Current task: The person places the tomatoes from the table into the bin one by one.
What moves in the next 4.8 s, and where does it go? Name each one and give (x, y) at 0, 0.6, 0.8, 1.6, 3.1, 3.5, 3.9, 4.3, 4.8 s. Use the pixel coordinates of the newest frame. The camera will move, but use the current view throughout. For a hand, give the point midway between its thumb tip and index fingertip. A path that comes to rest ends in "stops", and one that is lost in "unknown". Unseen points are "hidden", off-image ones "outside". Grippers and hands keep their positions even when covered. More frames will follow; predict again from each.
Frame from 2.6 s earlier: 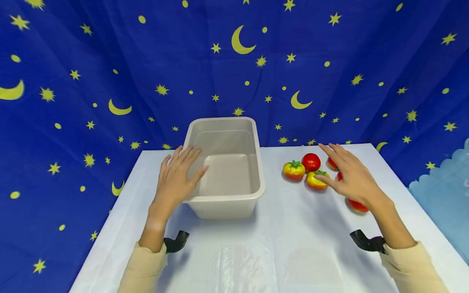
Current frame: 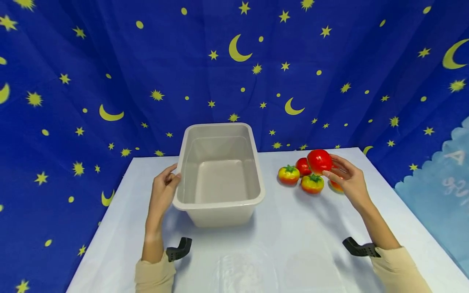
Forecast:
red tomato: (320, 161) (265, 151) (255, 149) (239, 151) (237, 180) stops
right hand: (326, 163) (273, 151) (261, 150) (244, 151) (273, 150) (286, 162) (284, 171) stops

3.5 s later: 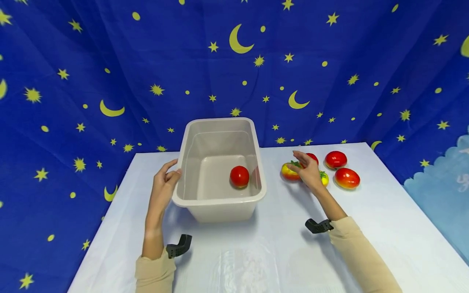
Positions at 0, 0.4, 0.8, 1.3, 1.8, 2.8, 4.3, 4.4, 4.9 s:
yellow-red tomato with green stem: (291, 171) (291, 170) (289, 170) (289, 169) (280, 156) (242, 138) (231, 154) (231, 155) (209, 201)
right hand: (289, 158) (287, 168) (288, 170) (288, 167) (281, 152) (250, 133) (239, 150) (238, 151) (246, 149)

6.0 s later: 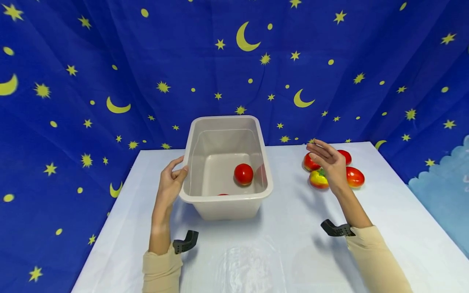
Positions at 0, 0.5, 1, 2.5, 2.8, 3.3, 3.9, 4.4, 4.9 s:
yellow-red tomato with green stem: (320, 179) (320, 179) (320, 179) (325, 177) (325, 174) (316, 165) (304, 161) (294, 152) (285, 146)
right hand: (311, 147) (322, 155) (325, 167) (326, 173) (325, 171) (316, 163) (305, 157) (295, 148) (287, 142)

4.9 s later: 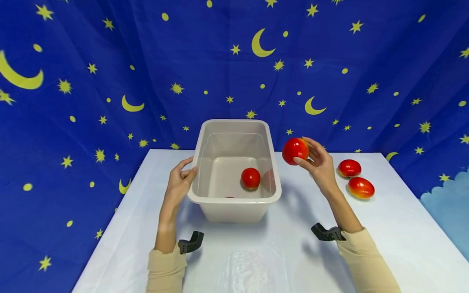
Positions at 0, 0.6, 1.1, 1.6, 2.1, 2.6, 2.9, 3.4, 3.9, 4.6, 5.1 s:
yellow-red tomato with green stem: (295, 151) (271, 151) (263, 152) (252, 191) stops
right hand: (297, 148) (274, 147) (265, 149) (266, 151) (275, 151) (286, 150) (293, 150) (305, 147) (313, 148) (322, 150) (325, 157)

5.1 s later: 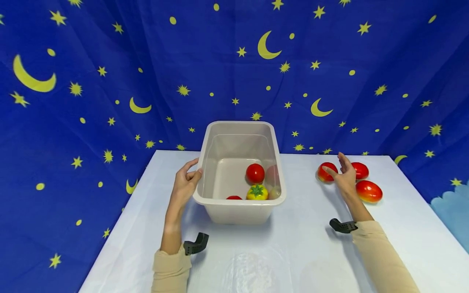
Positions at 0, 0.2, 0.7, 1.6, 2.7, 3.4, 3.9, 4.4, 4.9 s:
red tomato: (327, 172) (327, 172) (326, 173) (325, 172) (303, 147) (271, 150) (263, 150) (259, 151) (256, 153)
right hand: (331, 159) (328, 164) (326, 168) (327, 166) (304, 141) (272, 144) (265, 145) (260, 146) (257, 148)

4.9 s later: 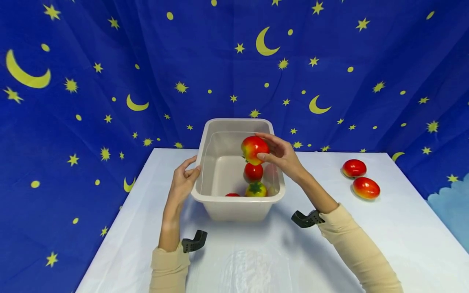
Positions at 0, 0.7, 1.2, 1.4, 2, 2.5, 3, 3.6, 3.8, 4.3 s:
red tomato: (255, 150) (224, 186) stops
right hand: (256, 145) (259, 146) (276, 139) (286, 138) (319, 143) (337, 148) (354, 154) (365, 164) (365, 167) (362, 177)

